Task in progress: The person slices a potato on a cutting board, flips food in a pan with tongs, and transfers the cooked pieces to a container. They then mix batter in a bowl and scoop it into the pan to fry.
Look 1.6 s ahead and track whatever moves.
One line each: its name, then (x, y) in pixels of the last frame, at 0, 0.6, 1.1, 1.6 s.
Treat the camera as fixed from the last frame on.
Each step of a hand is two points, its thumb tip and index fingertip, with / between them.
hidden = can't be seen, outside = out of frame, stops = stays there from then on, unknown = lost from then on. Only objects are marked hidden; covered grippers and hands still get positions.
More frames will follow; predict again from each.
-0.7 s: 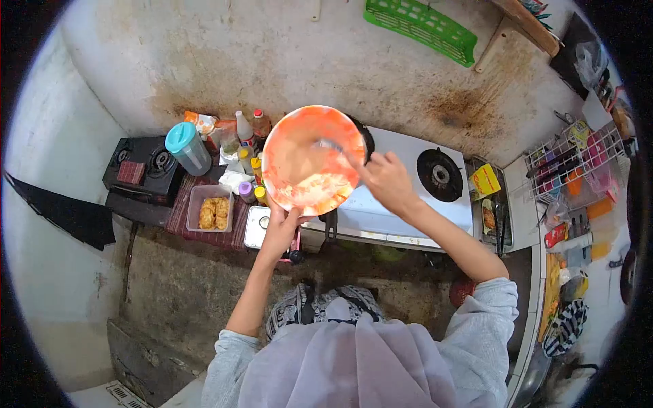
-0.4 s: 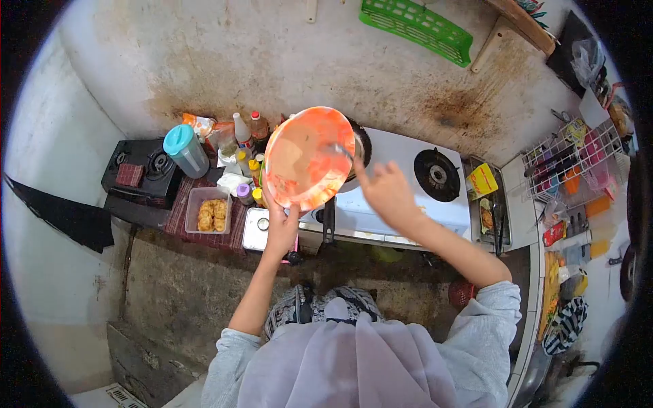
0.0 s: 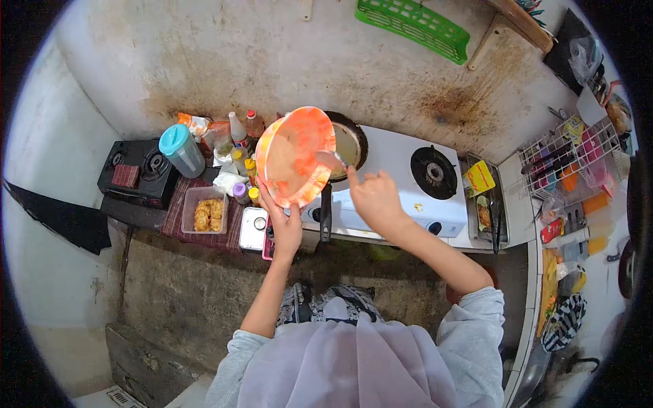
orange and white patterned bowl: (296, 157) (287, 161) (290, 167) (270, 174)
metal spoon with red handle: (338, 162) (303, 178) (299, 202) (318, 157)
left hand: (295, 204)/(261, 179) (294, 208)/(264, 192) (292, 212)/(261, 191) (274, 211)/(252, 199)
right hand: (362, 190)/(354, 165) (330, 215)/(327, 193) (308, 210)/(306, 221) (340, 162)/(336, 169)

